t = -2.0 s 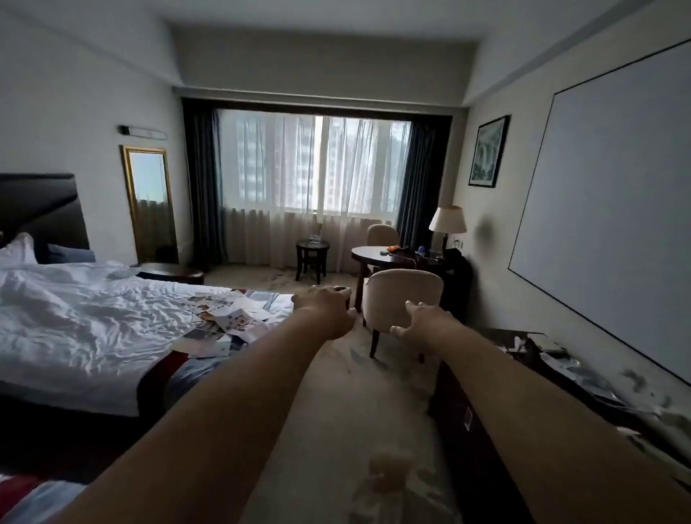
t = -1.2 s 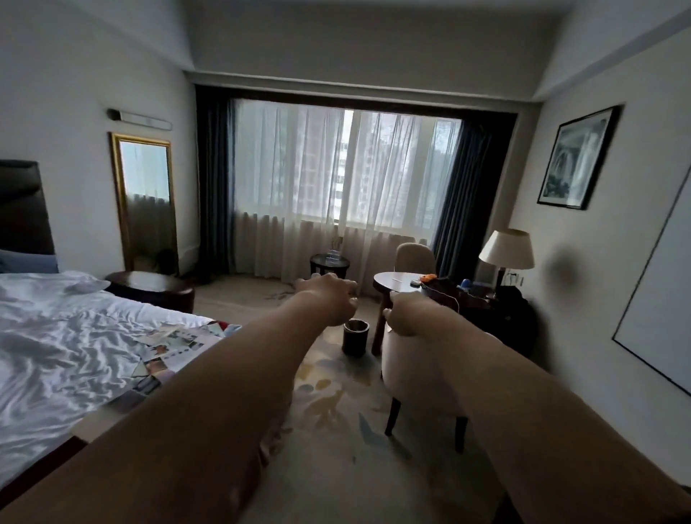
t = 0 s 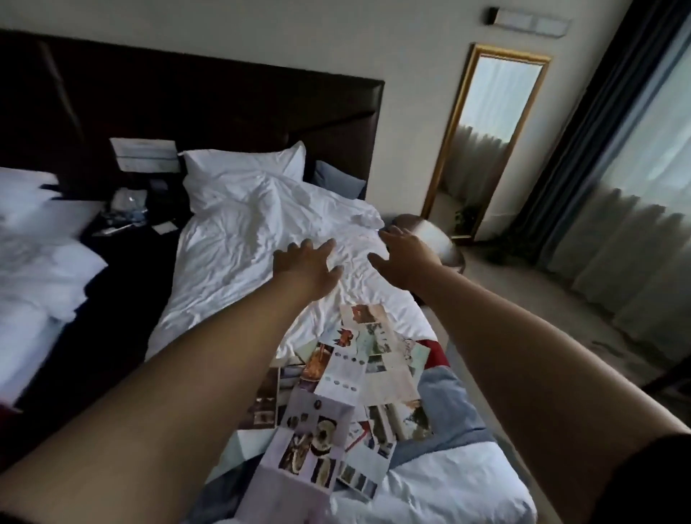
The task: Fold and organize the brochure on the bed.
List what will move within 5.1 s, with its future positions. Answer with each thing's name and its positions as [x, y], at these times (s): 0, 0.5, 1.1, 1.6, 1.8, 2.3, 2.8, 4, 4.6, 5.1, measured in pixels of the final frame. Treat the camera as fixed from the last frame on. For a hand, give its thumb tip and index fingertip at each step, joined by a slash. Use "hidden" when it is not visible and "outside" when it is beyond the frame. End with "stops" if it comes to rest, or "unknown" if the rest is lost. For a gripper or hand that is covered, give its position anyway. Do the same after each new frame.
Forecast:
lilac food brochure with crab cover: [318, 416] [318, 416] [321, 407] [344, 418] [355, 414] [355, 413] [343, 412] [318, 436] [325, 427] [351, 429]
left hand: [342, 263]/[331, 237] [315, 355]/[301, 340] [309, 458]/[298, 433] [292, 430]/[290, 410] [292, 426]/[286, 407] [278, 415]/[247, 416] [302, 409]/[280, 403] [286, 439]/[270, 426] [314, 420]/[287, 414] [347, 420]/[331, 399]
right hand: [368, 253]/[379, 228] [328, 333]/[327, 319] [313, 425]/[301, 408] [310, 428]/[318, 403] [314, 415]/[332, 395] [336, 411]/[342, 390] [321, 415]/[322, 396] [339, 441]/[337, 416] [343, 434]/[344, 409] [374, 432]/[377, 409]

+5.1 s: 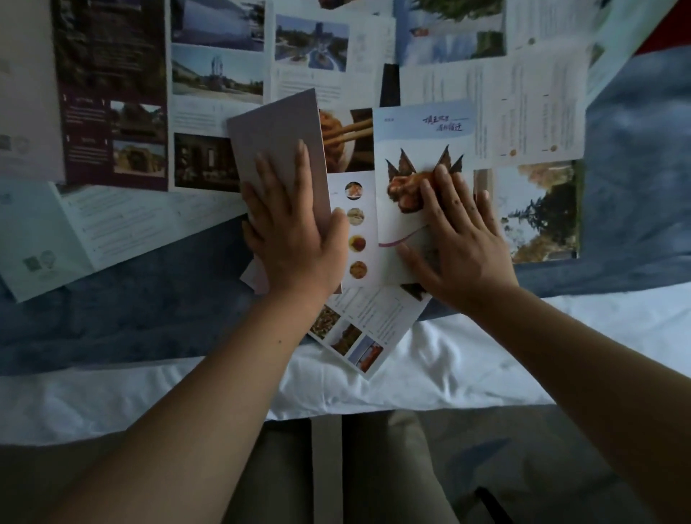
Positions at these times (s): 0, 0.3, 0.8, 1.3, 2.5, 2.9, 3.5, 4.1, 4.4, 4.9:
lilac food brochure with crab cover: [362, 194] [372, 195] [377, 198] [317, 205] [103, 219] outside outside outside stops
beige brochure with wine jar cover: [167, 92] [167, 92] [167, 92] [167, 92] [167, 92] [167, 92] [184, 97] [200, 103] [265, 120] [281, 150]
left hand: [337, 209]/[293, 147] [365, 217]/[333, 156] [375, 226]/[344, 175] [317, 222]/[283, 174] [114, 262]/[64, 216] outside outside [71, 193]/[34, 157] [175, 188]/[142, 144] [199, 209]/[133, 169]
right hand: [405, 243]/[431, 179] [420, 231]/[440, 179] [422, 222]/[438, 174] [326, 232]/[337, 187] [121, 297]/[119, 227] outside outside [164, 217]/[160, 165] [243, 240]/[237, 195] [316, 207]/[327, 154]

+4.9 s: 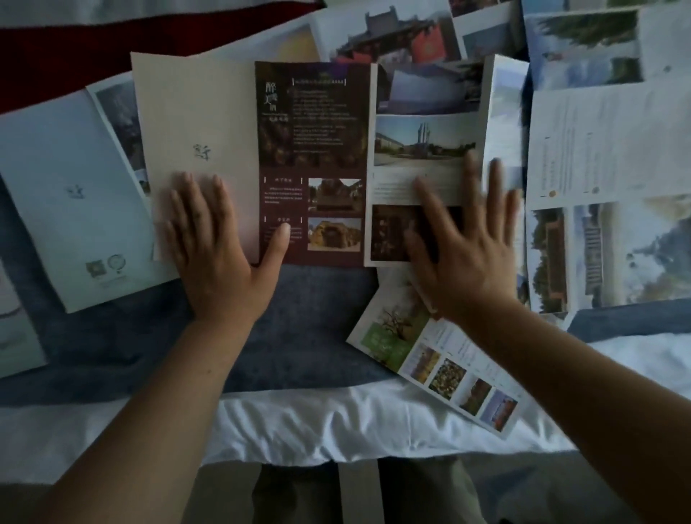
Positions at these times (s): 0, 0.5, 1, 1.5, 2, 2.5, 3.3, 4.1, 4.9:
beige brochure with wine jar cover: [362, 164] [332, 171] [323, 185] [326, 181] [317, 186] [350, 190] [413, 180] [300, 216] [325, 205]
pale green brochure with river landscape photos: [97, 184] [97, 184] [97, 184] [97, 184] [97, 184] [97, 184] [97, 184] [97, 184] [251, 89]
left hand: [279, 225]/[208, 178] [240, 209]/[145, 169] [198, 207]/[129, 168] [200, 200]/[163, 164] [211, 202]/[136, 160] [278, 205]/[215, 141] [448, 197]/[391, 129] [205, 259]/[136, 206] [215, 240]/[136, 186]
right hand: [413, 228]/[428, 172] [389, 223]/[409, 161] [365, 235]/[370, 177] [388, 215]/[388, 160] [320, 206]/[318, 157] [330, 220]/[321, 166] [493, 265]/[491, 209] [352, 253]/[349, 195] [338, 246]/[354, 173]

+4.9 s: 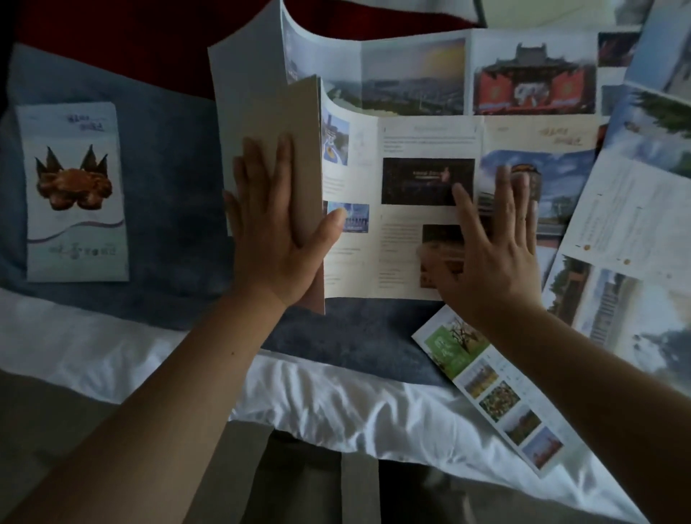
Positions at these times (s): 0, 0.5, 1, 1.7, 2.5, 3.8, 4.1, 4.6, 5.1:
beige brochure with wine jar cover: [421, 205] [444, 224] [474, 223] [501, 237] [514, 242] [497, 225] [480, 219] [419, 204] [363, 194]
pale green brochure with river landscape photos: [416, 81] [491, 85] [582, 101] [582, 101] [582, 101] [481, 73] [422, 56] [340, 75] [299, 81]
left hand: [340, 206]/[279, 139] [402, 212]/[309, 125] [501, 249]/[488, 126] [537, 268]/[531, 177] [395, 235]/[441, 161] [362, 158]/[361, 145] [243, 149]/[244, 132] [118, 184]/[121, 168] [251, 218]/[245, 178]
right hand: [431, 245]/[467, 183] [470, 273]/[486, 215] [523, 272]/[551, 221] [532, 272]/[555, 222] [485, 292]/[495, 241] [453, 279]/[468, 228] [434, 270]/[446, 219] [383, 258]/[389, 206] [324, 251]/[332, 197]

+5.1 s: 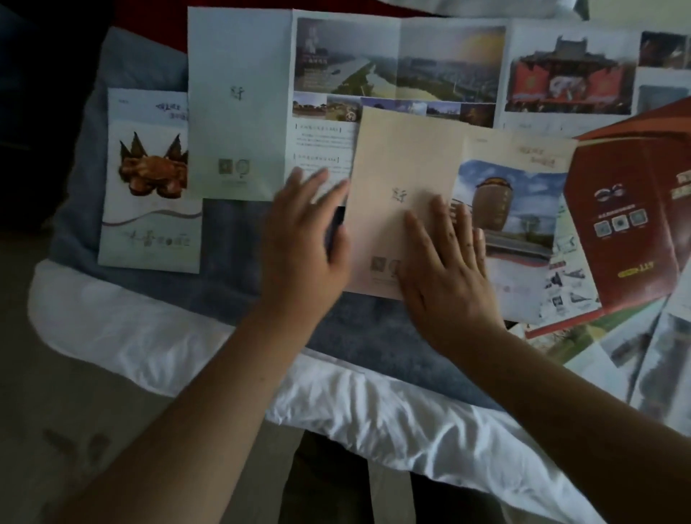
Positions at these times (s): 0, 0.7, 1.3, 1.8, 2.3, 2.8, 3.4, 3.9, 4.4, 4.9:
beige brochure with wine jar cover: [453, 211] [458, 214] [449, 201] [352, 165] [286, 180] [351, 152] [408, 156] [208, 166] [138, 173] [164, 166]
left hand: [339, 224]/[338, 183] [448, 244]/[401, 181] [486, 201]/[406, 130] [347, 181]/[321, 120] [276, 202]/[249, 158] [348, 177]/[322, 130] [370, 190]/[371, 142] [168, 191]/[167, 158] [106, 187]/[111, 165] [136, 160]/[128, 134]
right hand: [405, 264]/[418, 210] [508, 271]/[540, 221] [471, 223]/[500, 176] [363, 216]/[370, 157] [311, 231]/[325, 180] [385, 198]/[396, 146] [397, 213]/[424, 164] [227, 241]/[234, 177] [166, 229]/[163, 165] [179, 230]/[196, 167]

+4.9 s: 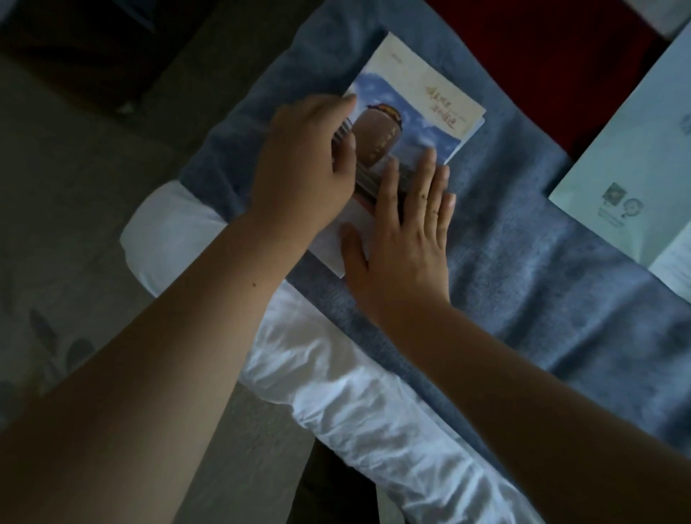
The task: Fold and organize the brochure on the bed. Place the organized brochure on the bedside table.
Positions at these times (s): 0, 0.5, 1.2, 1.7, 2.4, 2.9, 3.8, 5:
beige brochure with wine jar cover: [380, 151] [379, 155] [350, 154] stops
red fire safety leaflet: outside outside outside outside outside [649, 284] [661, 298] [543, 253]
left hand: [350, 129]/[346, 92] [367, 184]/[365, 126] [401, 234]/[417, 148] outside [687, 373]/outside [558, 301]/[650, 236] [682, 287]/[651, 199] [539, 240]/[549, 179]
right hand: [351, 223]/[401, 163] [367, 216]/[402, 134] [429, 241]/[444, 169] outside outside outside outside [604, 295]/[619, 243]

